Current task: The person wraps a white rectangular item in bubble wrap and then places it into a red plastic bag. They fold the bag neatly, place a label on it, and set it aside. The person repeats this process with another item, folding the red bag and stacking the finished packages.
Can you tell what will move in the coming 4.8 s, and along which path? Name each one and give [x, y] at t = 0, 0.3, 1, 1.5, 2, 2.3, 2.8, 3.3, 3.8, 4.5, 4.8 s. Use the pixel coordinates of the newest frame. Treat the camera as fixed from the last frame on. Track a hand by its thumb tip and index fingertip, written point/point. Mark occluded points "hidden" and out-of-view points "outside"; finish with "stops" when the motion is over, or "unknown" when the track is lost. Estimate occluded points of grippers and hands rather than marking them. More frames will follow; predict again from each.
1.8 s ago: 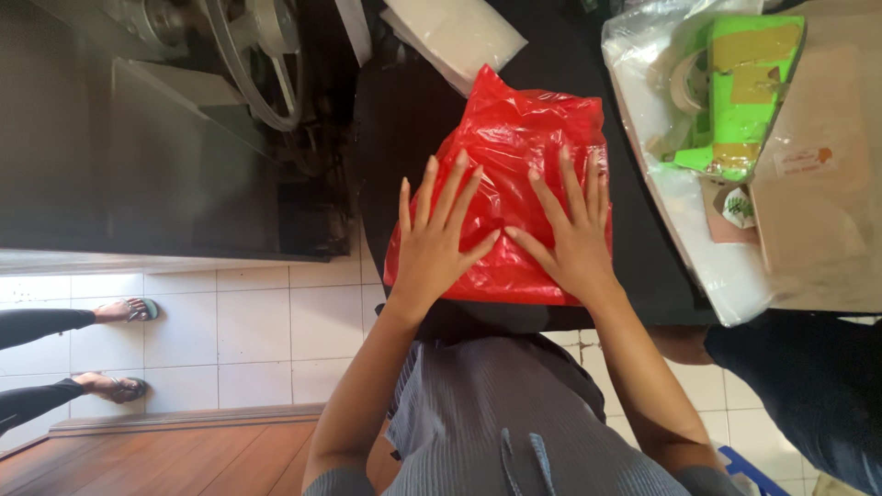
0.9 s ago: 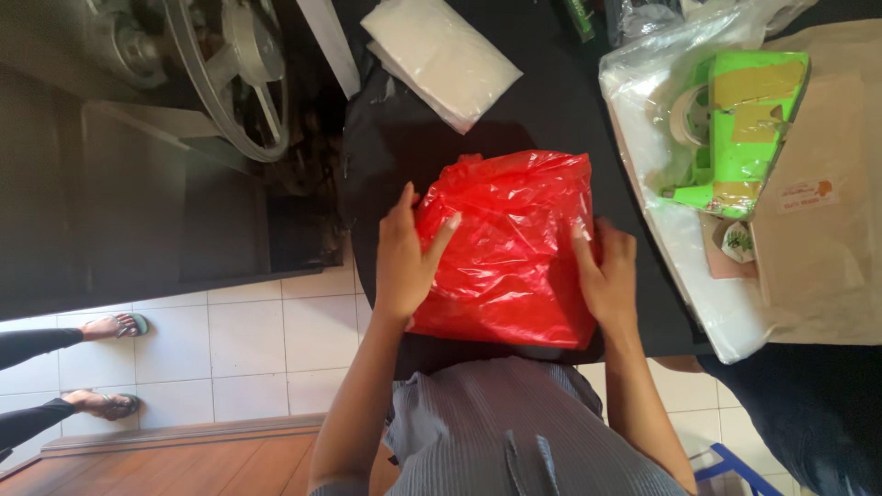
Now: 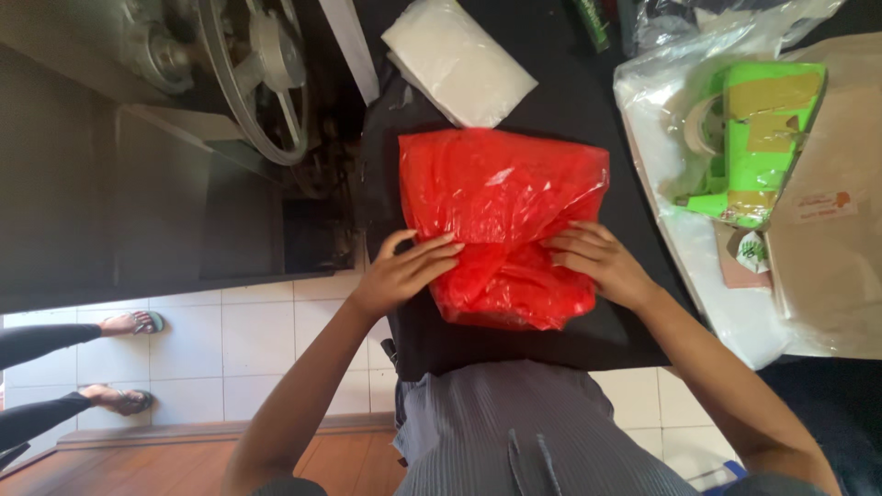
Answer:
red plastic bag: [504, 227] [501, 230] [494, 237] [490, 233] [479, 229] [482, 231] [481, 226] [483, 226] [486, 230] [486, 232] [502, 231]
left hand: [438, 274]/[456, 259] [439, 290]/[450, 263] [433, 237]/[427, 261] [432, 226]/[425, 254] [484, 229]/[464, 185] stops
right hand: [565, 271]/[554, 256] [557, 289]/[554, 241] [569, 219]/[572, 237] [477, 264]/[481, 209] [491, 237]/[483, 199] [489, 234]/[484, 195] [488, 229]/[483, 193] [489, 230]/[484, 193] [509, 216]/[502, 178] [485, 218]/[484, 179] [478, 231]/[484, 186]

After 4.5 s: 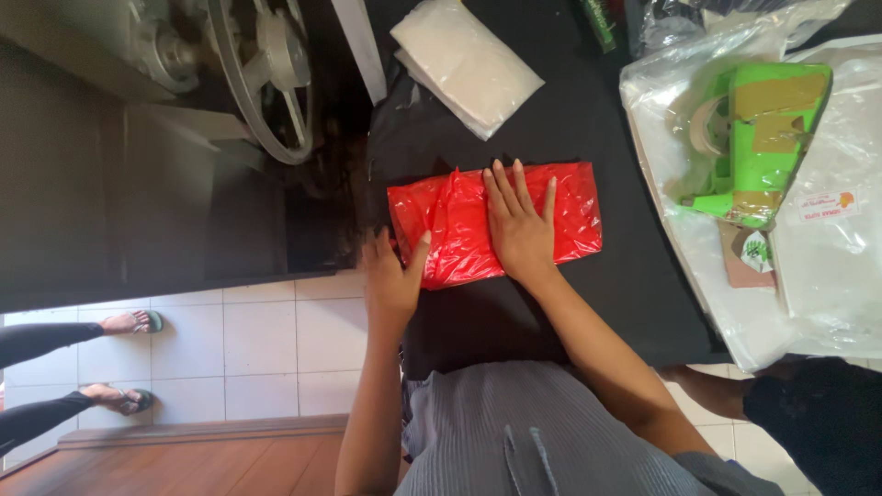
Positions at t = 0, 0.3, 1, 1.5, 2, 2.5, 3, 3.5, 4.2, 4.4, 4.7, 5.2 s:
red plastic bag: [493, 223] [509, 222] [504, 206] [516, 210] [512, 209] [450, 177] [448, 67] [411, 91] [440, 46] [389, 21] stops
folded white plastic bag: [466, 66] [466, 66] [466, 66] [466, 66] [466, 66] [468, 29] outside [445, 35] [444, 18] [440, 25] [436, 36] [427, 45]
left hand: [424, 236]/[385, 226] [464, 240]/[460, 231] [540, 235]/[519, 172] [547, 239]/[536, 177] [560, 244]/[532, 174] [495, 238]/[488, 186] [478, 126]/[461, 57] [430, 137]/[401, 96] [410, 77]/[414, 38] [440, 17]/outside [461, 34]/outside [452, 52]/outside
right hand: [492, 210]/[491, 171] [485, 223]/[490, 178] [601, 185]/[571, 176] [534, 203]/[543, 166] [548, 152]/[562, 107] [516, 81]/[512, 38] [556, 52]/outside [464, 109]/[435, 64] [435, 109]/[432, 47] [446, 84]/[449, 50] [463, 46]/[479, 20] [454, 77]/[456, 29]

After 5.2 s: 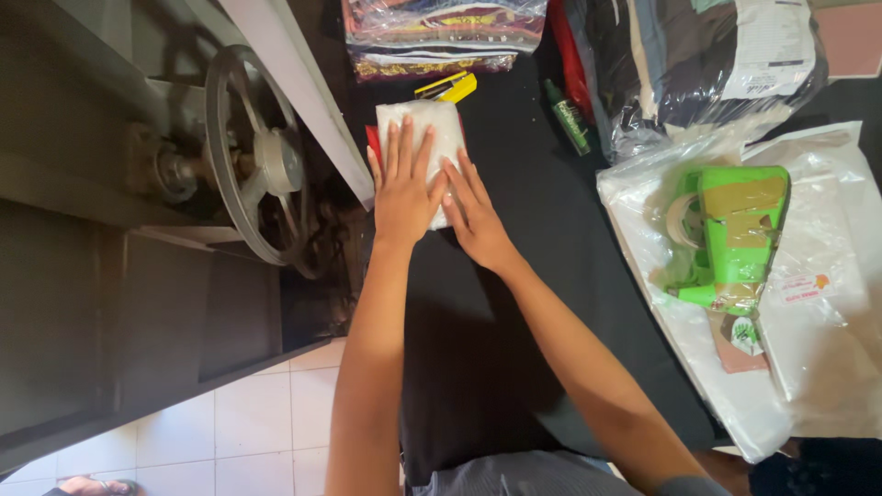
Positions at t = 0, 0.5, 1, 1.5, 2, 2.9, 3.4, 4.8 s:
red plastic bag with paper label: [569, 62] [569, 62] [569, 62] [569, 62] [574, 65] [563, 97] [551, 225] [515, 308]
left hand: [444, 175]/[430, 129] [447, 173]/[430, 126] [526, 152]/[514, 125] [571, 144]/[577, 123] [592, 77]/[559, 83] [592, 155]/[581, 156] [521, 302]/[531, 283] [478, 343]/[444, 302]
right hand: [446, 203]/[447, 163] [449, 199]/[449, 164] [600, 119]/[602, 92] [619, 127]/[620, 92] [620, 126]/[619, 91] [606, 117]/[606, 83] [609, 241]/[631, 210] [574, 321]/[592, 289]

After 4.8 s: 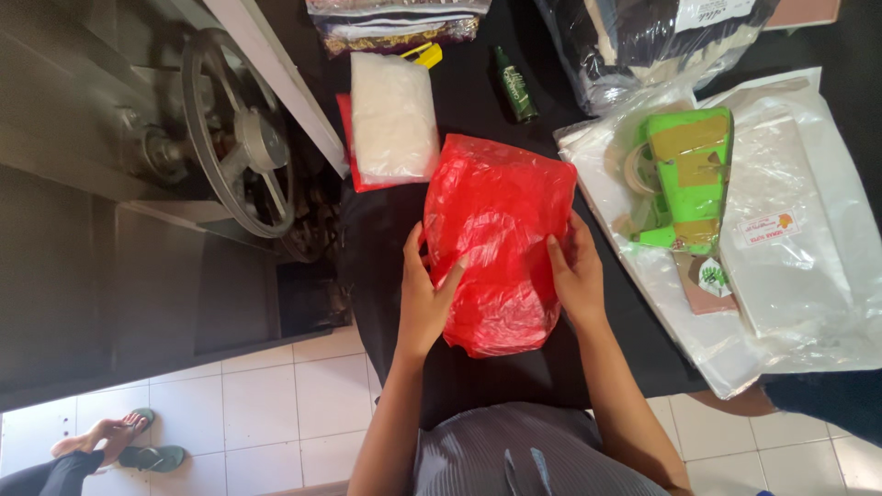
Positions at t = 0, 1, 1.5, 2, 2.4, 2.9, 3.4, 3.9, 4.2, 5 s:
red plastic bag with paper label: [499, 245] [496, 276] [509, 291] [549, 276] [525, 282] [490, 285] [478, 290] [483, 301] [482, 294] [491, 292]
left hand: [460, 260]/[426, 227] [450, 265]/[455, 246] [424, 264]/[387, 238] [385, 269]/[430, 239] [371, 298]/[360, 268] [347, 297]/[312, 273] [326, 307]/[303, 294] [320, 303]/[296, 291] [316, 299]/[281, 279] [364, 277]/[349, 254]
right hand: [551, 239]/[566, 209] [542, 267]/[537, 243] [517, 267]/[557, 209] [467, 317]/[461, 256] [488, 304]/[470, 277] [508, 304]/[520, 249] [507, 297]/[512, 258] [632, 290]/[667, 263] [647, 284]/[663, 277] [667, 268]/[661, 299]

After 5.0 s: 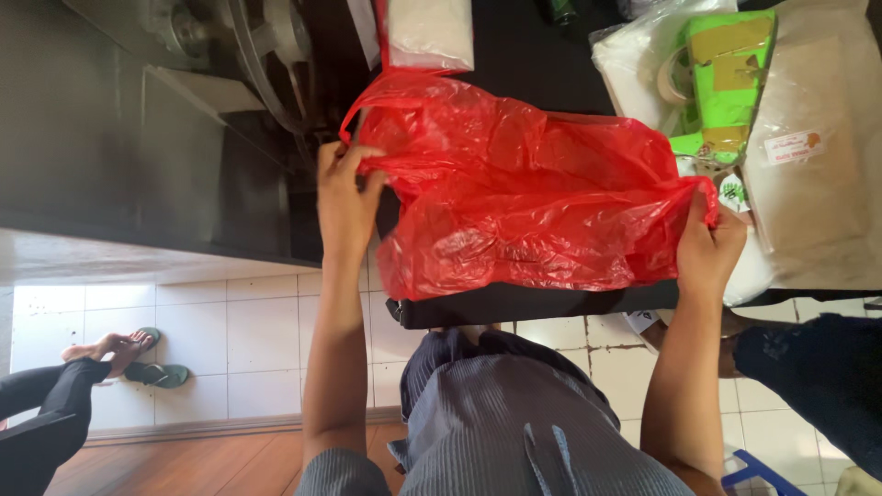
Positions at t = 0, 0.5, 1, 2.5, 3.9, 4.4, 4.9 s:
red plastic bag with paper label: [521, 196] [519, 209] [507, 203] [506, 195] [492, 179] [490, 202] [509, 200]
left hand: [389, 175]/[376, 148] [327, 137]/[304, 98] [344, 221]/[377, 208] [376, 261]/[333, 195] [363, 161]/[349, 109] [304, 257]/[318, 262] [282, 234]/[279, 254]
right hand: [701, 189]/[689, 223] [712, 196]/[727, 158] [647, 210]/[712, 150] [698, 238]/[722, 191] [651, 168]/[655, 159] [670, 248]/[678, 230] [698, 265]/[712, 261]

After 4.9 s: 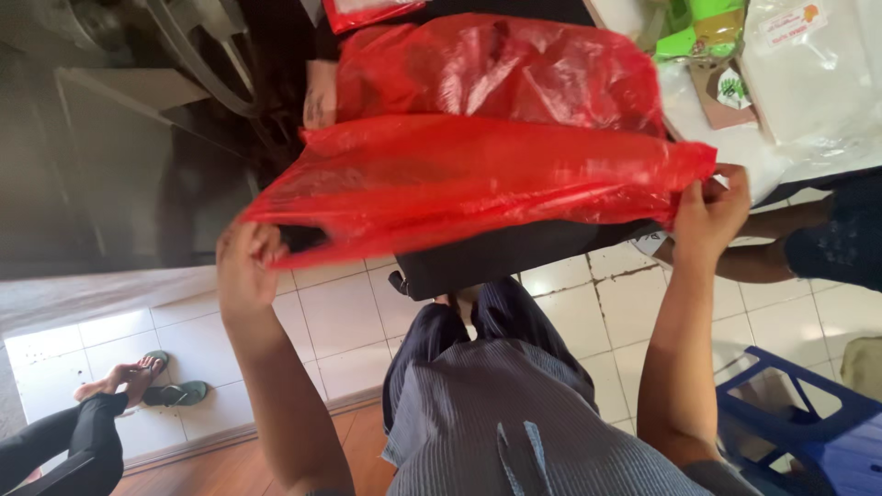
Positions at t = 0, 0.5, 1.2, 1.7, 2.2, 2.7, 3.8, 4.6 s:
red plastic bag with paper label: [482, 141] [483, 137] [477, 135] [471, 143] [480, 137] [464, 140] [484, 110] [501, 111]
left hand: [251, 221]/[253, 243] [236, 180]/[239, 157] [393, 210]/[436, 168] [404, 259]/[447, 211] [419, 249]/[451, 214] [384, 189]/[395, 166] [451, 40]/[439, 17] [471, 120]/[439, 60]
right hand: [691, 174]/[706, 167] [692, 179]/[699, 184] [666, 252]/[641, 208] [627, 103]/[633, 99] [619, 102]/[635, 64] [628, 209]/[627, 180] [670, 164]/[653, 167] [541, 140]/[563, 86]

